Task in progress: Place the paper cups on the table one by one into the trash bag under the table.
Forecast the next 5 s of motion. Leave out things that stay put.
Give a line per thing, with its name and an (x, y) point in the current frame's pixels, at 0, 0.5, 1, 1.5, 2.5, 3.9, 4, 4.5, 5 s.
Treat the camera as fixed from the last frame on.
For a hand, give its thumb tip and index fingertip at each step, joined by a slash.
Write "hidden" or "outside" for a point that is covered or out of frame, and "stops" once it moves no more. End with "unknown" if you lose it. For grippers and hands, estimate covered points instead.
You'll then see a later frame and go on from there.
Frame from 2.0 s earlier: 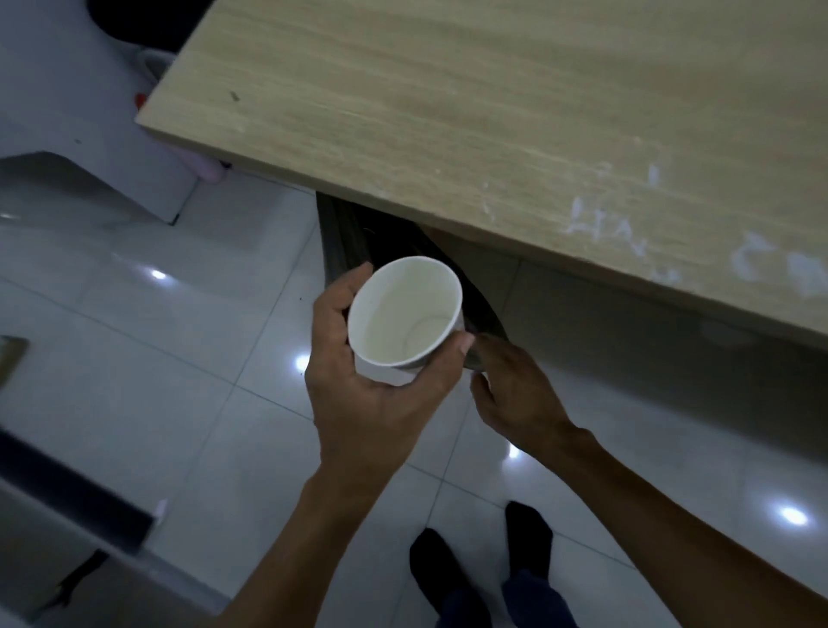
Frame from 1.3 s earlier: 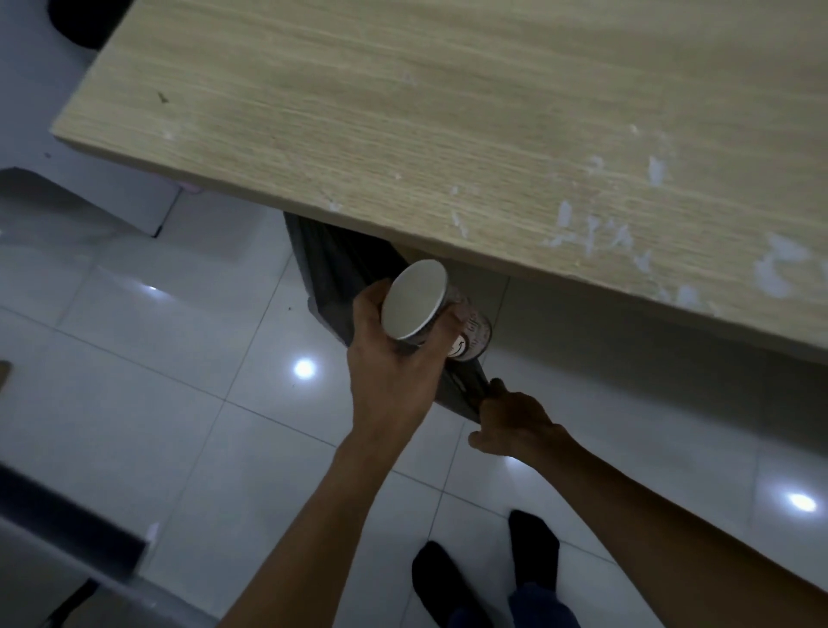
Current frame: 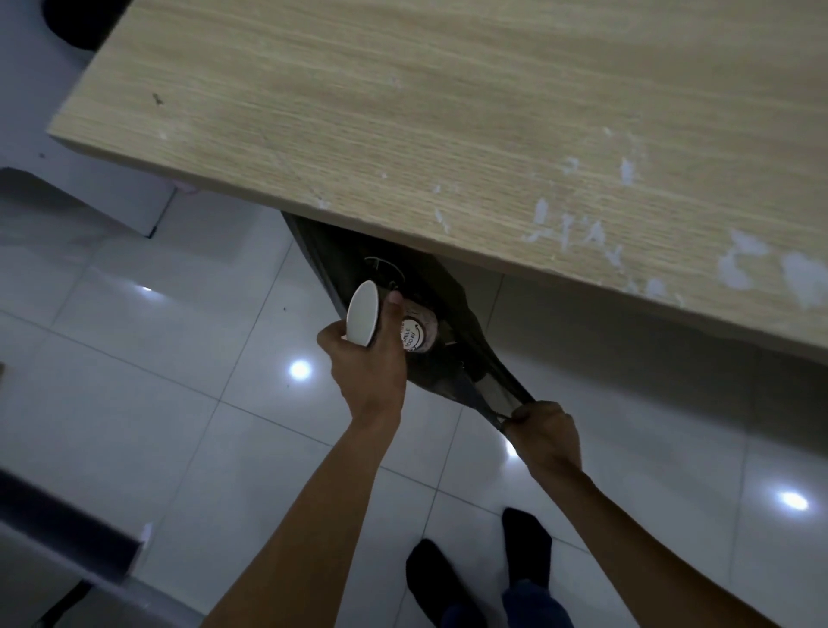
light printed paper cup: (391, 321) (414, 309) (428, 361) (501, 438) stops
black plastic trash bag: (417, 287) (425, 293) (424, 315) (417, 332) (383, 312) hidden hidden hidden hidden
left hand: (396, 296)/(355, 321) (421, 278)/(378, 309) (456, 365)/(369, 329) (394, 394)/(389, 351) (422, 408)/(419, 372) outside outside outside outside
right hand: (513, 427)/(511, 427) (502, 438)/(519, 385) (494, 434)/(521, 385) (501, 441)/(520, 388) (552, 443)/(556, 415) outside outside outside unknown

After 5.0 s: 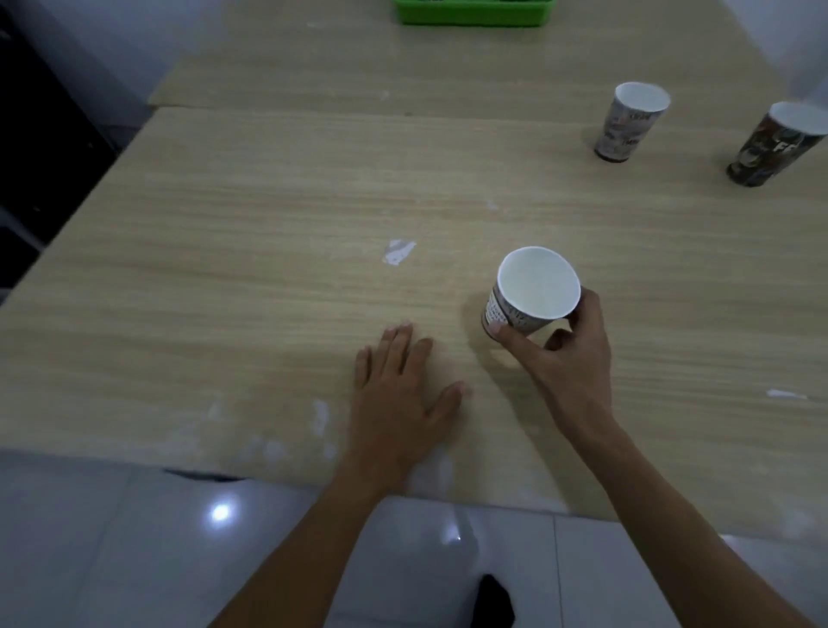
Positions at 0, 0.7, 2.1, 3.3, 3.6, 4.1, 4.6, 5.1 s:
light printed paper cup with round logo: (530, 294) (140, 499) (227, 486) (116, 493) hidden hidden hidden hidden
black plastic trash bag: hidden (62, 525) (177, 447) (124, 486) (131, 497) (188, 471) stops
left hand: (457, 382)/(424, 344) (208, 553)/(194, 517) (207, 476)/(201, 490) (106, 561)/(80, 578) (102, 570)/(76, 588) (79, 593)/(47, 620) (358, 510)/(310, 469) (578, 269)/(548, 228)
right hand: (494, 325)/(546, 292) (109, 556)/(180, 466) (215, 519)/(242, 466) (144, 493)/(142, 493) (149, 526)/(148, 521) (184, 577)/(197, 565) (473, 579)/(519, 513) (602, 349)/(650, 306)

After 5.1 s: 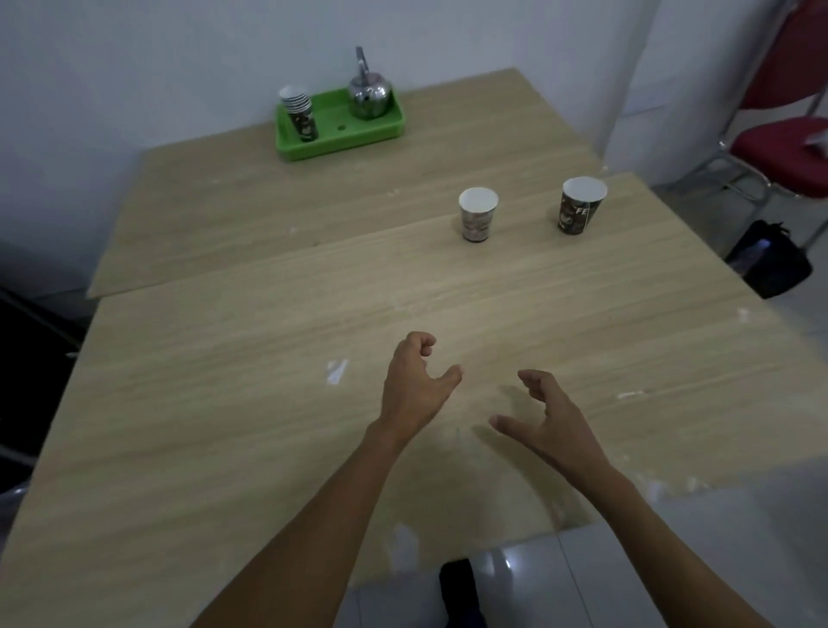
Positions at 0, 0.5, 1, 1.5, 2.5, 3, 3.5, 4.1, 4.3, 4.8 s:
light printed paper cup: (477, 214) (477, 214) (475, 209) (461, 242) (365, 519) (339, 616) (345, 583) (306, 540) (266, 553) (260, 562)
black plastic trash bag: (218, 606) (218, 606) (218, 606) (218, 606) (218, 606) (218, 606) (204, 609) (204, 585) (189, 603) (188, 619)
left hand: (460, 365)/(434, 341) (497, 262)/(469, 242) (504, 213)/(464, 181) (489, 240)/(454, 215) (380, 596)/(310, 544) outside (232, 622)/outside outside outside outside
right hand: (488, 419)/(515, 373) (488, 346)/(508, 303) (490, 347)/(503, 326) (492, 346)/(504, 325) outside/(382, 556) outside outside/(298, 616) (252, 614)/(260, 561) outside/(225, 574) outside/(248, 604)

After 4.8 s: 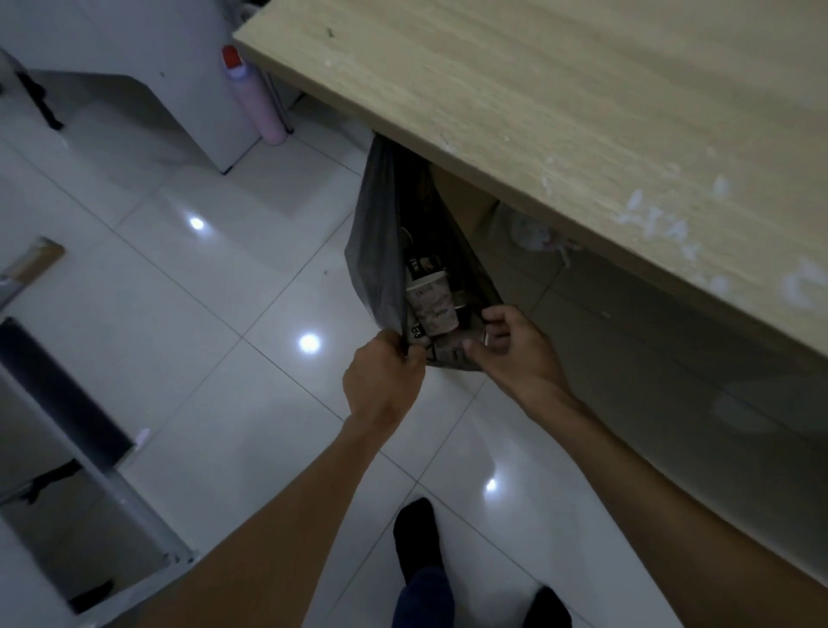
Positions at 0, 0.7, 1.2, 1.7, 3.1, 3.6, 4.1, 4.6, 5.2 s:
dark printed paper cup: hidden hidden hidden hidden hidden hidden hidden (559, 385) (497, 314)
black plastic trash bag: (411, 265) (464, 286) (464, 286) (464, 286) (464, 286) (464, 286) (464, 286) (464, 286) (442, 242)
left hand: (410, 342)/(402, 359) (642, 427)/(647, 454) unknown
right hand: (464, 340)/(478, 313) outside unknown

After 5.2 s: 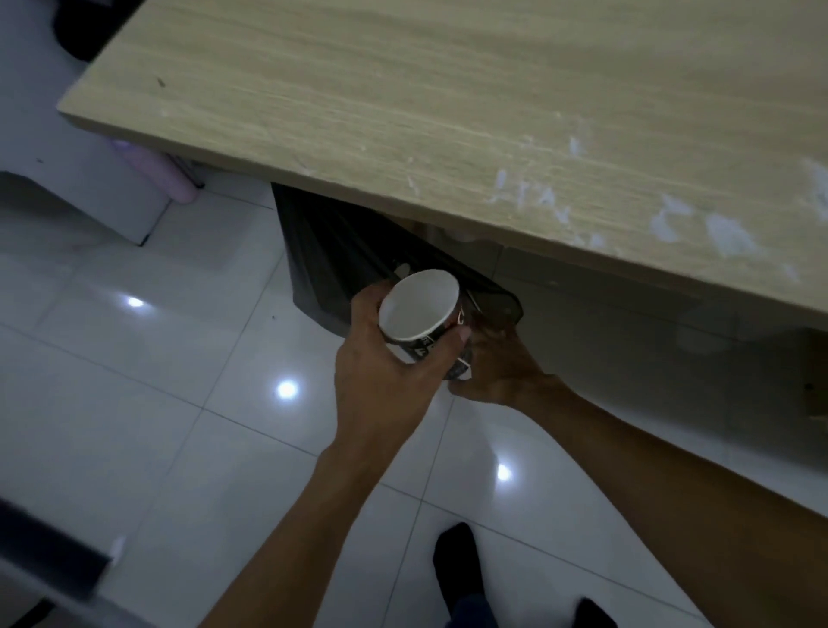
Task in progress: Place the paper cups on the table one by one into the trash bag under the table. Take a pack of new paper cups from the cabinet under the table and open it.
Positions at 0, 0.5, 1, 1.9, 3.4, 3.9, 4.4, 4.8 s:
dark printed paper cup: (426, 320) (391, 260) (329, 264) (353, 269) hidden hidden hidden hidden
black plastic trash bag: (362, 262) (384, 293) (374, 301) (384, 303) (392, 284) stops
left hand: (465, 337)/(406, 288) (427, 261)/(363, 250) (376, 263)/(293, 265) (364, 310)/(315, 276) unknown
right hand: (443, 382)/(444, 322) (437, 408)/(437, 373) (420, 427)/(422, 392) (434, 440)/(434, 410) unknown

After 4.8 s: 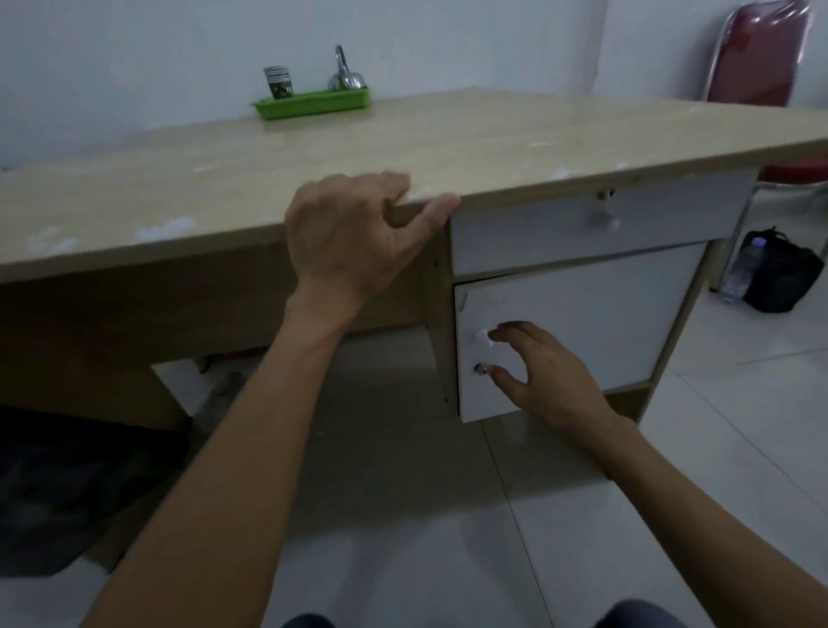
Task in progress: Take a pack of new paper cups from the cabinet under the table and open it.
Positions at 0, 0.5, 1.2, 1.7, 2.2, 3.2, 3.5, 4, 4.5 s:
white cabinet door: (576, 330) (578, 341) (589, 361) (609, 381) (657, 426) outside outside (806, 420) (806, 420)
left hand: (448, 190)/(399, 193) (457, 191)/(410, 175) (450, 189)/(406, 180) (448, 190)/(402, 183) (482, 190)/(434, 190) (571, 180)/(506, 186) (571, 177)/(508, 179) stops
right hand: (485, 363)/(488, 328) (471, 396)/(472, 342) (482, 379)/(493, 345) (483, 352)/(507, 327) (536, 380)/(559, 358) (681, 381)/(708, 346) (687, 365)/(717, 337) (621, 355)/(651, 331) (533, 342)/(541, 307)

